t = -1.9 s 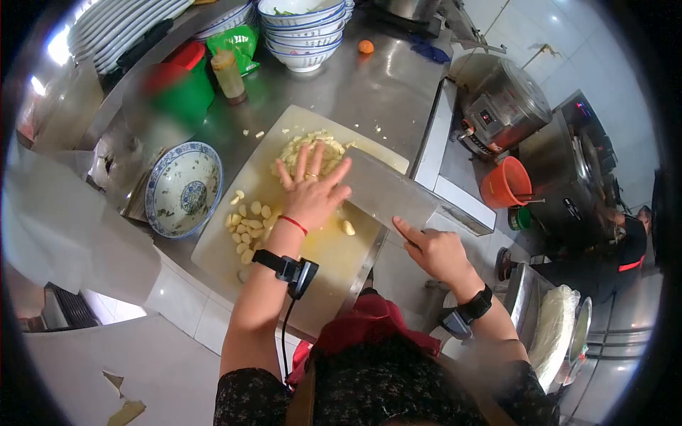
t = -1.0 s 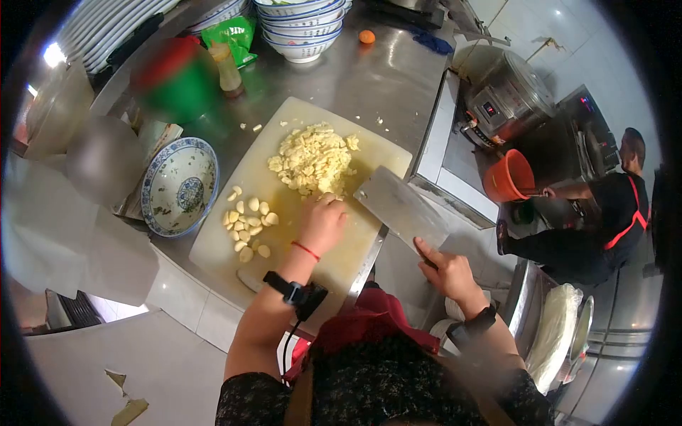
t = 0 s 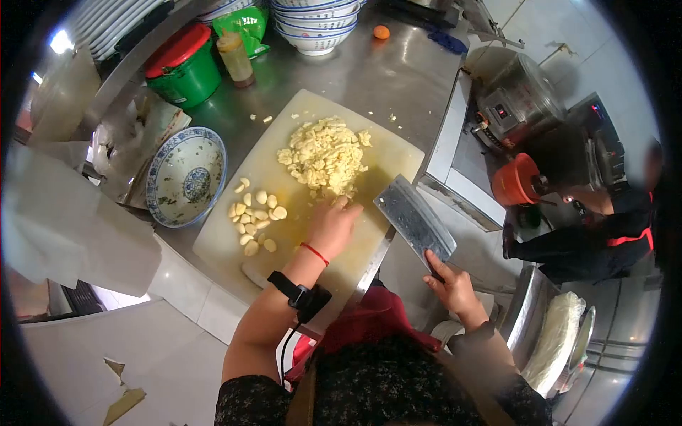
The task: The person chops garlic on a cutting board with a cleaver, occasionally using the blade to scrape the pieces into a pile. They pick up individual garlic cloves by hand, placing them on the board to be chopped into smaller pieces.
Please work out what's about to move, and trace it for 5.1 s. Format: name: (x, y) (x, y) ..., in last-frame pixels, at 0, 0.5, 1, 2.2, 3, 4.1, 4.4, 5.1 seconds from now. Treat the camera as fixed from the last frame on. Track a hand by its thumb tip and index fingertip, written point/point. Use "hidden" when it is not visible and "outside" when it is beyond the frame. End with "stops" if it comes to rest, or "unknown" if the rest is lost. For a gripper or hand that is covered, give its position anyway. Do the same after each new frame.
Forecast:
steel cleaver: (418, 222) (410, 219) (372, 142) (416, 112) (384, 120) (359, 184) (335, 115) (391, 166)
pile of chopped garlic: (325, 155) (325, 155) (301, 156) (326, 127) (323, 128) (323, 137) stops
left hand: (349, 221)/(356, 213) (324, 244)/(334, 234) (327, 228)/(331, 217) (322, 146)/(315, 133) (345, 218)/(341, 206) (339, 262)/(328, 261) (340, 228)/(330, 226) (303, 247)/(295, 236)
right hand: (425, 280)/(428, 251) (436, 268)/(429, 244) (404, 175)/(393, 163) (463, 143)/(446, 126) (438, 127)/(409, 124) (397, 161)/(393, 175) (380, 95)/(389, 108) (440, 198)/(424, 177)

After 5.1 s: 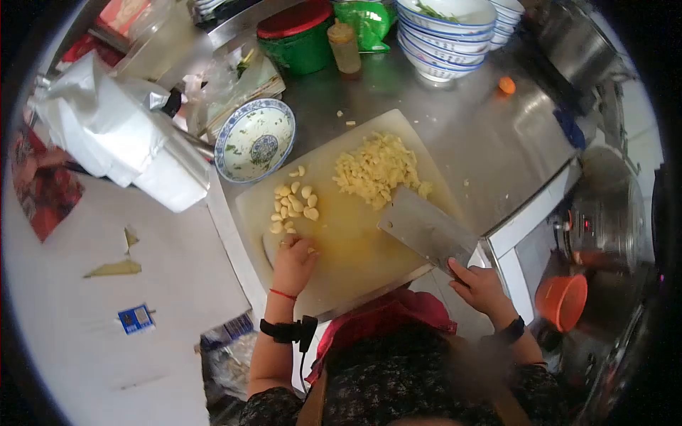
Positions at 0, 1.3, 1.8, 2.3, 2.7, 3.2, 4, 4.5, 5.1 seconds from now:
steel cleaver: (430, 231) hidden hidden (490, 216) (483, 253) (440, 247) (458, 245) (460, 273) (471, 250)

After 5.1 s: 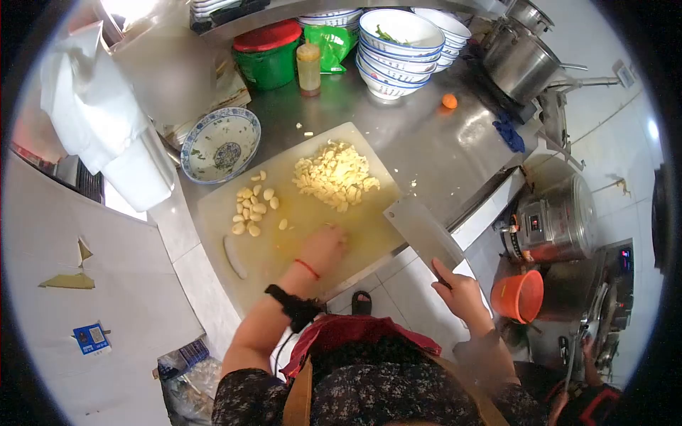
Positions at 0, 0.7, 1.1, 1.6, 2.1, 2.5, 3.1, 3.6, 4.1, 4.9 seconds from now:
steel cleaver: (425, 235) (412, 255) (398, 208) (426, 233) (428, 229) (437, 238) (450, 241) (453, 244) (482, 247) (466, 245)
left hand: (343, 243)/(344, 235) (287, 228)/(282, 217) (326, 246)/(326, 239) (362, 236)/(363, 233) (399, 223)/(398, 195) (303, 147)/(304, 134) (305, 138)/(307, 132) (308, 145)/(306, 143) (412, 185)/(408, 174) (335, 157)/(334, 153)
right hand: (436, 286)/(436, 261) (419, 296)/(417, 272) (418, 261)/(413, 235) (435, 283)/(435, 259) (439, 276)/(437, 253) (447, 290)/(449, 266) (456, 299)/(460, 274) (458, 286)/(464, 259) (473, 295)/(483, 270) (466, 294)/(472, 269)

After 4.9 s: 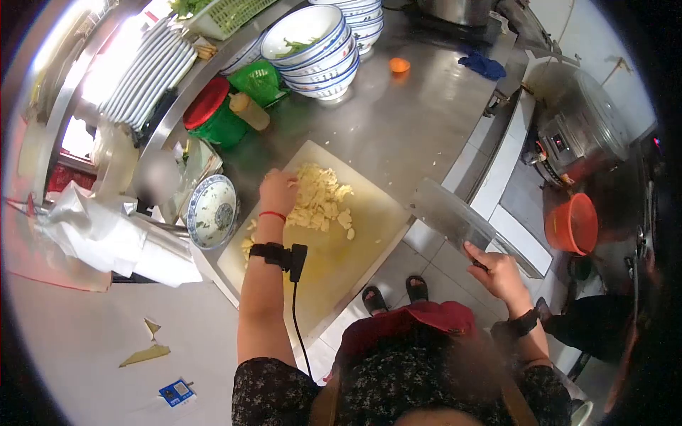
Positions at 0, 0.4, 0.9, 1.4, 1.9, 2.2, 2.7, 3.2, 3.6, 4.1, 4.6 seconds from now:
steel cleaver: (455, 219) (448, 225) (445, 234) (419, 242) (408, 246) (377, 227) (406, 230) (377, 228) (407, 243) (408, 221) (401, 242)
peeled garlic clove: (351, 233) (351, 233) (351, 233) (357, 231) (365, 230) hidden hidden hidden hidden hidden hidden
left hand: (296, 186)/(295, 183) (370, 235)/(372, 234) (336, 218)/(339, 217) (356, 239)/(354, 224) (281, 262)/(272, 251) (270, 262)/(266, 249) (316, 256)/(318, 249) (313, 245)/(308, 239) (266, 274)/(262, 266) (361, 252)/(360, 247) (267, 267)/(262, 260)
right hand: (472, 272)/(469, 244) (469, 279)/(463, 251) (467, 285)/(461, 260) (448, 285)/(440, 263) (432, 283)/(421, 262) (416, 266)/(401, 245) (436, 274)/(425, 249) (412, 276)/(400, 254) (434, 283)/(422, 262) (433, 267)/(424, 243) (427, 284)/(415, 262)

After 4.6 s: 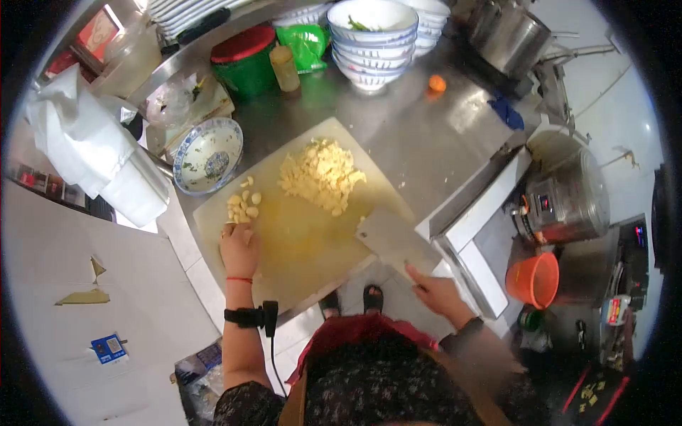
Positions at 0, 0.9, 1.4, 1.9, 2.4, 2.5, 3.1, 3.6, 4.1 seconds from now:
steel cleaver: (400, 243) (418, 222) (390, 246) (373, 205) (412, 224) (416, 228) (386, 238) (379, 211) (386, 209)
left hand: (256, 231)/(253, 222) (337, 228)/(339, 222) (267, 226)/(266, 217) (241, 226)/(239, 218) (313, 230)/(313, 224) (343, 234)/(342, 231) (273, 224)/(266, 217) (250, 237)/(244, 227) (260, 212)/(261, 209)
right hand: (414, 290)/(409, 266) (431, 275)/(427, 251) (405, 292)/(399, 269) (398, 257)/(389, 230) (429, 279)/(426, 250) (431, 283)/(429, 255) (403, 279)/(397, 254) (408, 262)/(397, 235) (409, 260)/(402, 232)

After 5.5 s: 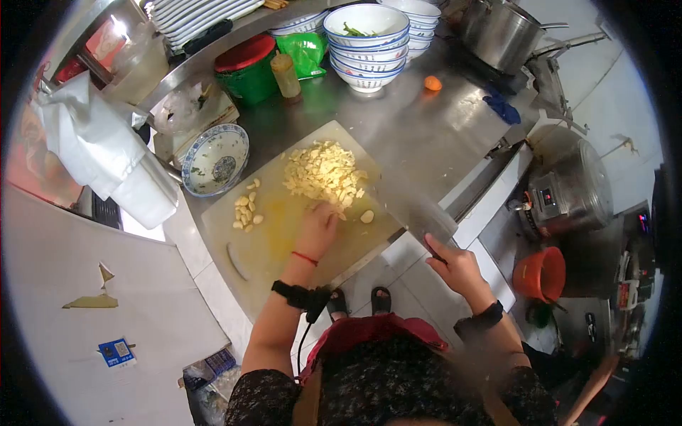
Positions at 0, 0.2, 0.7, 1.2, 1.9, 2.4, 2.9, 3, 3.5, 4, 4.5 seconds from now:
steel cleaver: (417, 209) (385, 230) (385, 217) (385, 203) (402, 208) (413, 222) (412, 241) (418, 249) (389, 205) (407, 219) (402, 239)
peeled garlic clove: hidden hidden (256, 219) (256, 219) (256, 219) (361, 212) (370, 216) (370, 216) hidden hidden hidden
peeled garlic clove: hidden hidden hidden hidden (253, 183) (253, 183) (253, 183) (253, 183) (252, 183) (302, 202) (358, 224)
left hand: (333, 216)/(334, 211) (295, 222)/(295, 216) (254, 238)/(253, 234) (266, 222)/(265, 219) (326, 205)/(331, 192) (360, 212)/(358, 210) (268, 229)/(268, 223) (259, 235)/(259, 229) (253, 194)/(255, 185) (327, 245)/(332, 231) (294, 242)/(301, 232)
right hand: (430, 264)/(428, 238) (405, 273)/(400, 248) (413, 265)/(402, 237) (411, 253)/(403, 225) (424, 258)/(418, 230) (430, 272)/(428, 244) (425, 287)/(421, 260) (431, 292)/(426, 266) (418, 256)/(408, 227) (428, 270)/(423, 240) (416, 291)/(417, 262)

